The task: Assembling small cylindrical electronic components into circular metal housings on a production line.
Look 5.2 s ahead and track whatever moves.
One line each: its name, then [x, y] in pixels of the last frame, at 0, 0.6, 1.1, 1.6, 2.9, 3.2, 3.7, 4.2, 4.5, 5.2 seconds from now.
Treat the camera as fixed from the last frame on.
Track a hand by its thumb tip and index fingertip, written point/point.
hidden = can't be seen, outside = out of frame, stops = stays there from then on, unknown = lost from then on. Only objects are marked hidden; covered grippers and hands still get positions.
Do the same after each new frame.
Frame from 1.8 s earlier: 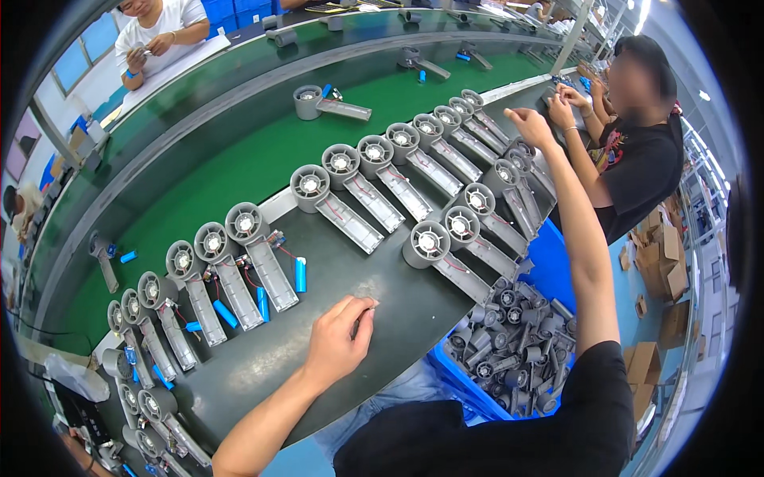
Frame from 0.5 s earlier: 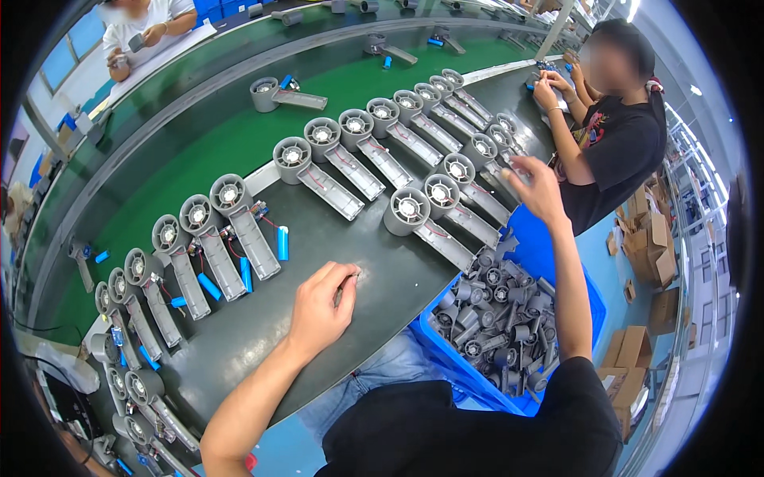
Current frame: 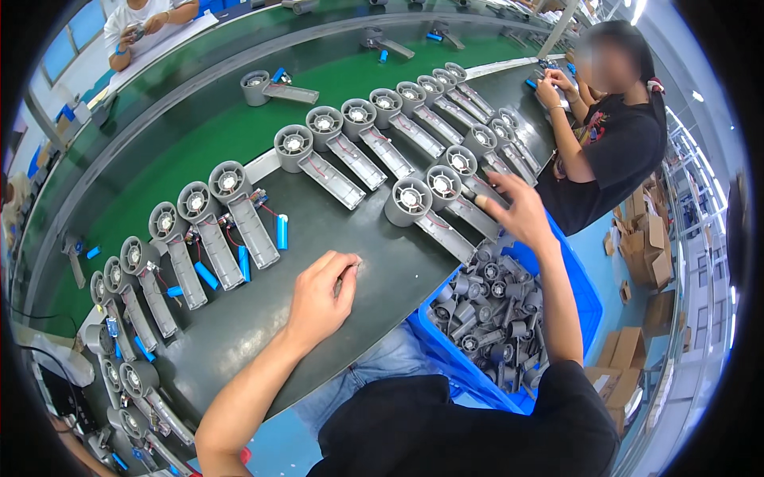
gray fan housing with handle: [431, 223] [431, 223] [431, 223] [439, 206] stops
gray fan housing with handle: [462, 206] [462, 206] [471, 188] stops
gray fan housing with handle: [476, 182] [490, 175] stops
left hand: [354, 269]/[357, 262] [355, 269]/[358, 262] [354, 268]/[358, 261] [356, 268]/[360, 261] [358, 269]/[361, 260] [358, 267]/[361, 260] [352, 268]/[354, 262] [352, 263]/[347, 267] [347, 254]/[340, 269] [349, 251]/[336, 273]
right hand: [486, 197]/[492, 173] [484, 212]/[493, 183] [475, 210]/[484, 185] [448, 229]/[456, 200] [371, 145]/[393, 132] [352, 162]/[371, 145] [323, 193]/[345, 172] [350, 249]/[366, 255] [348, 247]/[362, 257] [518, 104]/[530, 106]

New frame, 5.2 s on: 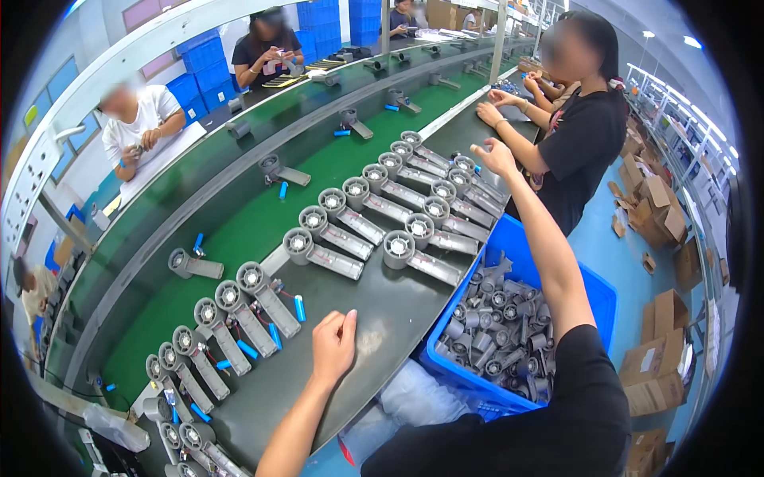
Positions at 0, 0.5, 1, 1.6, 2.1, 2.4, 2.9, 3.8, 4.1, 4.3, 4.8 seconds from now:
gray fan housing with handle: [322, 256] [322, 256] [322, 256] [322, 256] [322, 256] [322, 256] [322, 256] [299, 389] [286, 402] stops
blue battery wired to circuit board: hidden hidden hidden hidden [489, 175] [489, 175] [496, 172] [387, 390] [345, 408] [347, 414] [353, 406]
blue battery wired to circuit board: hidden hidden hidden hidden [496, 140] [401, 265] [374, 302] stops
blue battery wired to circuit board: hidden hidden [462, 164] [488, 168] [493, 145] [400, 280] [371, 315] stops
left hand: [355, 313]/[350, 333] [354, 323]/[352, 342] [354, 325]/[352, 345] [349, 325]/[349, 345] [350, 320]/[348, 340] [358, 320]/[352, 336] [356, 314]/[350, 307] [304, 380]/[288, 340] [312, 404]/[302, 384] [337, 406]/[329, 389] [302, 418]/[300, 403]
right hand: [474, 145]/[487, 141] [449, 167]/[458, 164] [465, 167]/[469, 155] [491, 169]/[494, 159] [504, 150]/[503, 154] [423, 269]/[418, 255] [488, 174]/[489, 168] [396, 375]/[389, 359] [354, 387]/[342, 388] [350, 398]/[338, 399] [353, 387]/[337, 377]

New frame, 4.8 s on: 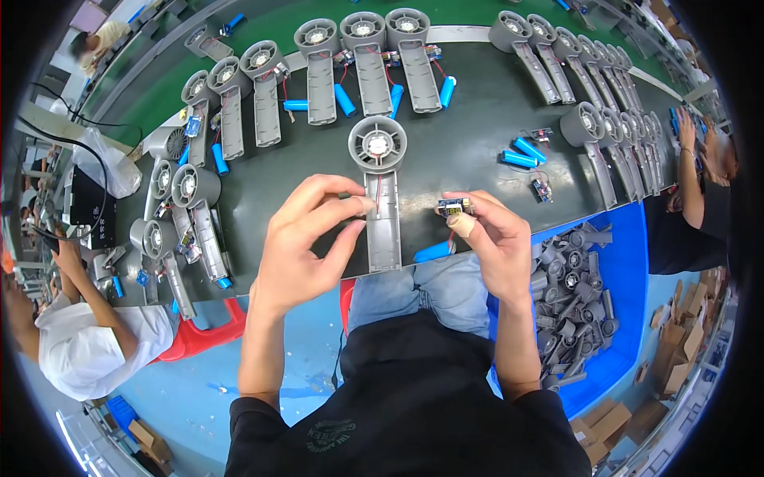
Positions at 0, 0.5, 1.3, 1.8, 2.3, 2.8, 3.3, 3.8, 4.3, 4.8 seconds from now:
blue battery wired to circuit board: [434, 252] [425, 250] [418, 248] [426, 245] [420, 243] [413, 239] [412, 239] [410, 238] [411, 232] [418, 232]
left hand: [357, 228]/[373, 204] [363, 216]/[383, 199] [382, 202]/[392, 191] [393, 204]/[394, 195] [397, 208]/[401, 197] [396, 203]/[400, 196] [397, 203]/[403, 195] [393, 200]/[403, 189] [397, 197]/[403, 185] [400, 198]/[407, 182]
right hand: [448, 227]/[438, 201] [436, 206]/[445, 177] [417, 209]/[407, 196] [454, 203]/[458, 167] [441, 208]/[449, 186] [416, 210]/[417, 177] [418, 207]/[416, 177] [416, 210]/[419, 181] [417, 210]/[418, 179] [423, 208]/[423, 181]

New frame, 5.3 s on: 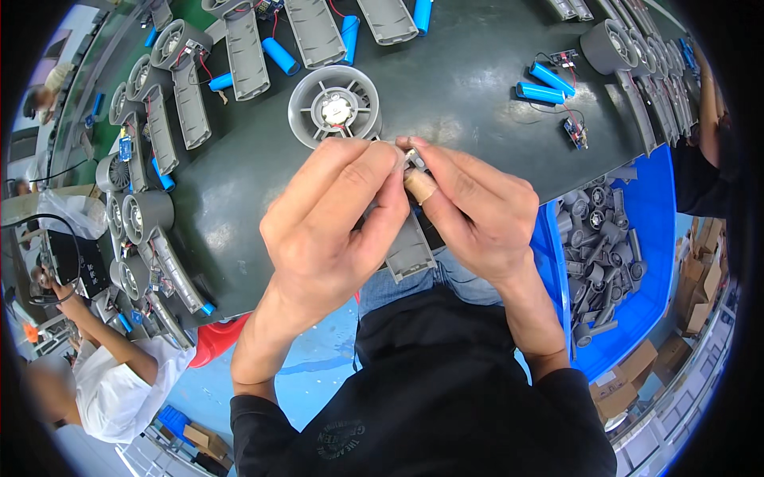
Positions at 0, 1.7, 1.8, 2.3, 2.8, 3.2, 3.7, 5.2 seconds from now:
left hand: [389, 171]/[393, 154] [388, 167]/[392, 146] [388, 167]/[392, 146] [393, 163]/[397, 146] [391, 166]/[395, 142] [389, 163]/[398, 132] [386, 168]/[398, 139] [396, 166]/[405, 132]

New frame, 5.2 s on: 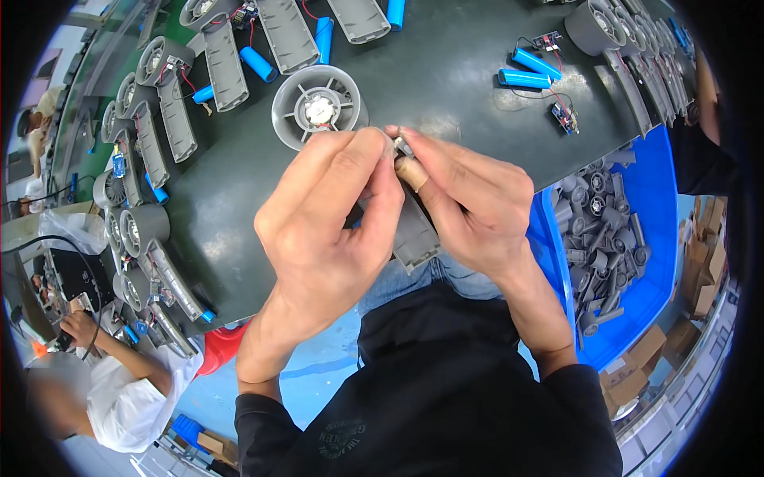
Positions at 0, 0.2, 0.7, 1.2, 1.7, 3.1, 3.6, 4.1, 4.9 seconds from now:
gray fan housing with handle: [356, 165] [357, 164] [351, 165] [360, 169] [358, 165] outside outside outside outside
gray fan housing with handle: hidden hidden hidden hidden hidden hidden outside outside [378, 146]
blue battery wired to circuit board: hidden hidden hidden [356, 222] hidden outside outside stops
blue battery wired to circuit board: [536, 63] [536, 63] [536, 63] [536, 63] [536, 63] [536, 63] [536, 63] [536, 63] [534, 41]
right hand: [409, 169]/[403, 132] [409, 164]/[402, 129] [407, 164]/[399, 132] [406, 164]/[402, 132] [403, 170]/[398, 135] outside outside outside [573, 48]/[559, 18]

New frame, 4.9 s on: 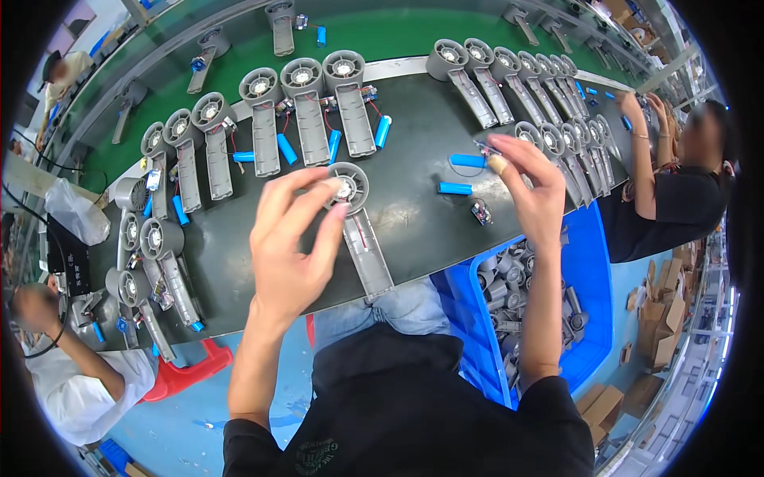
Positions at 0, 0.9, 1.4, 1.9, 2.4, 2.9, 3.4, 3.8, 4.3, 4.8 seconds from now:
blue battery wired to circuit board: [468, 161] [413, 223] [393, 241] [387, 253] hidden hidden hidden hidden hidden hidden
left hand: [338, 211]/[339, 180] [351, 238]/[367, 213] [359, 231]/[359, 218] [361, 225]/[363, 215] [360, 228]/[365, 217] [361, 228]/[364, 219] stops
right hand: [493, 166]/[488, 145] [428, 229]/[424, 197] [398, 231]/[390, 211] [379, 229]/[379, 202] [382, 231]/[379, 202] [383, 230]/[380, 199] [383, 227]/[382, 199] [386, 225]/[383, 197] [385, 229]/[380, 200] [383, 230]/[381, 205]

